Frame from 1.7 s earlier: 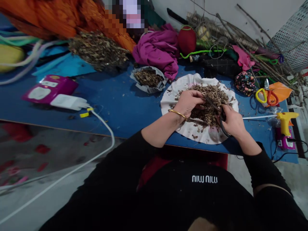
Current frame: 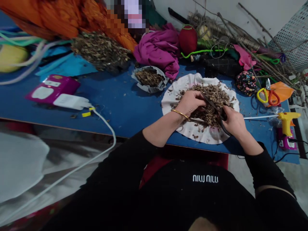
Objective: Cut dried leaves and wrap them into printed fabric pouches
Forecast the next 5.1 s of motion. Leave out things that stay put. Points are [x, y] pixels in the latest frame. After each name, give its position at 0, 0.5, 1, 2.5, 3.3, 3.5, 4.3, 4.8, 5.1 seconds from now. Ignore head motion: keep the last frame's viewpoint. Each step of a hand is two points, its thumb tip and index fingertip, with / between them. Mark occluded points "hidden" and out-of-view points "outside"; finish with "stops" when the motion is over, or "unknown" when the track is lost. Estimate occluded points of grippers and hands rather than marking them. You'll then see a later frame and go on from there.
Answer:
black-handled metal scissors: [219, 113] [225, 107] [221, 109] [219, 111] [219, 112] [218, 111] [222, 111] [220, 112] [219, 112]
left hand: [207, 105]/[206, 102] [205, 96]/[203, 88] [207, 99]/[203, 94] [208, 103]/[206, 100] [209, 102]/[207, 101] [210, 102]/[208, 100] [209, 96]/[203, 93] [209, 99]/[202, 97] [210, 101]/[203, 99]
right hand: [218, 116]/[220, 110] [217, 114]/[223, 105] [215, 115]/[220, 109] [220, 116]/[220, 111] [220, 116]/[220, 113] [220, 116]/[219, 113] [217, 114]/[221, 106] [219, 115]/[220, 113] [219, 116]/[220, 112]

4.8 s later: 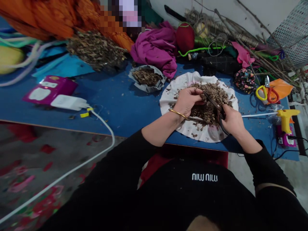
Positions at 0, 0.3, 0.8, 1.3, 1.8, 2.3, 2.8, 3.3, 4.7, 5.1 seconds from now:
black-handled metal scissors: [218, 110] [218, 110] [219, 110] [222, 108] [219, 111] [219, 113] [220, 109] [226, 118] [254, 129] [255, 130]
left hand: [207, 98]/[201, 95] [208, 99]/[202, 97] [208, 102]/[204, 98] [201, 92]/[200, 86] [204, 97]/[201, 94] [210, 99]/[202, 98] [202, 100]/[205, 92] [220, 119]/[228, 106] [208, 115]/[209, 102] [205, 118]/[205, 110]
right hand: [218, 114]/[219, 112] [217, 114]/[219, 110] [217, 113]/[219, 108] [215, 111]/[221, 102] [215, 112]/[219, 106] [215, 113]/[219, 111] [214, 110]/[222, 104] [221, 116]/[228, 103] [245, 130]/[262, 127] [245, 131]/[262, 128]

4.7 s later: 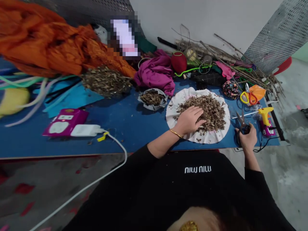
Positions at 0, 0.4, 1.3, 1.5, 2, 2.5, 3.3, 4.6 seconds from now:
left hand: [206, 121]/[205, 110] [204, 123]/[202, 117] [215, 117]/[213, 103] [216, 119]/[213, 103] [204, 108]/[204, 103] [155, 101]/[154, 96] [153, 102]/[150, 95] [151, 98]/[146, 93]

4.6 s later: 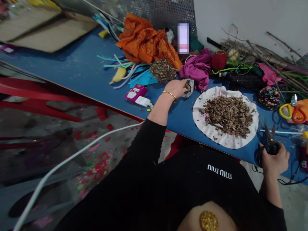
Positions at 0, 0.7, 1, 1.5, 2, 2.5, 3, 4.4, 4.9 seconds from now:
black-handled metal scissors: [270, 142] [270, 143] [270, 142] [274, 144] [248, 126] [237, 119] [237, 121] [238, 121] [235, 122]
handful of dried leaves: [186, 85] [189, 85] [185, 83] [204, 94] [224, 108] stops
left hand: [186, 90]/[184, 85] [189, 92]/[186, 88] [188, 87]/[183, 84] [210, 85]/[208, 90] [230, 106]/[227, 103] [230, 111]/[226, 110] [229, 113]/[225, 112] [227, 112]/[225, 107] [227, 116]/[224, 109]
right hand: [260, 143]/[278, 141] [260, 143]/[278, 141] [260, 143]/[278, 141] [262, 143]/[280, 141] [240, 131]/[246, 120] [234, 125]/[236, 117] [238, 127]/[236, 118] [236, 126]/[238, 117] [234, 127]/[236, 119]

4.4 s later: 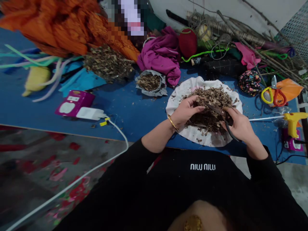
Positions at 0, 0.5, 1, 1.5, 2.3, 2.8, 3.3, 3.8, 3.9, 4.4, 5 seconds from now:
black-handled metal scissors: [223, 115] [220, 116] [218, 118] [217, 117] [220, 117] [219, 117] stops
left hand: [208, 109]/[205, 103] [209, 113]/[204, 105] [209, 113]/[205, 107] [208, 114]/[205, 108] [208, 109]/[200, 101] [206, 110]/[200, 102] [208, 112]/[202, 105] [208, 108]/[202, 106] [207, 108]/[202, 105] [208, 109]/[202, 107] [208, 109]/[201, 108]
right hand: [221, 121]/[222, 110] [219, 123]/[220, 113] [220, 122]/[219, 113] [220, 122]/[218, 112] [216, 122]/[220, 111] [214, 124]/[219, 112] [221, 123]/[219, 114] stops

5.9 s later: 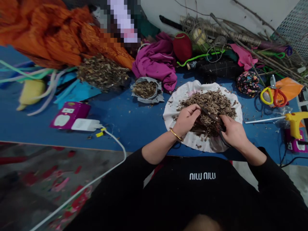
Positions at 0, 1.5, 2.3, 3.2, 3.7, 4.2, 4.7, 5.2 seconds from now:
black-handled metal scissors: [217, 121] [218, 121] [217, 121] [216, 121] [218, 121] [218, 119] [223, 118] [224, 117]
left hand: [204, 111]/[200, 115] [206, 116]/[197, 108] [207, 116]/[200, 112] [207, 117]/[202, 114] [204, 117]/[199, 113] [204, 115]/[199, 111] [200, 111]/[196, 107] [198, 106]/[194, 103]
right hand: [220, 127]/[218, 118] [212, 128]/[218, 114] [217, 127]/[217, 118] [217, 127]/[218, 116] [220, 128]/[216, 120] [219, 126]/[217, 116] [218, 123]/[221, 114] [217, 123]/[228, 108]

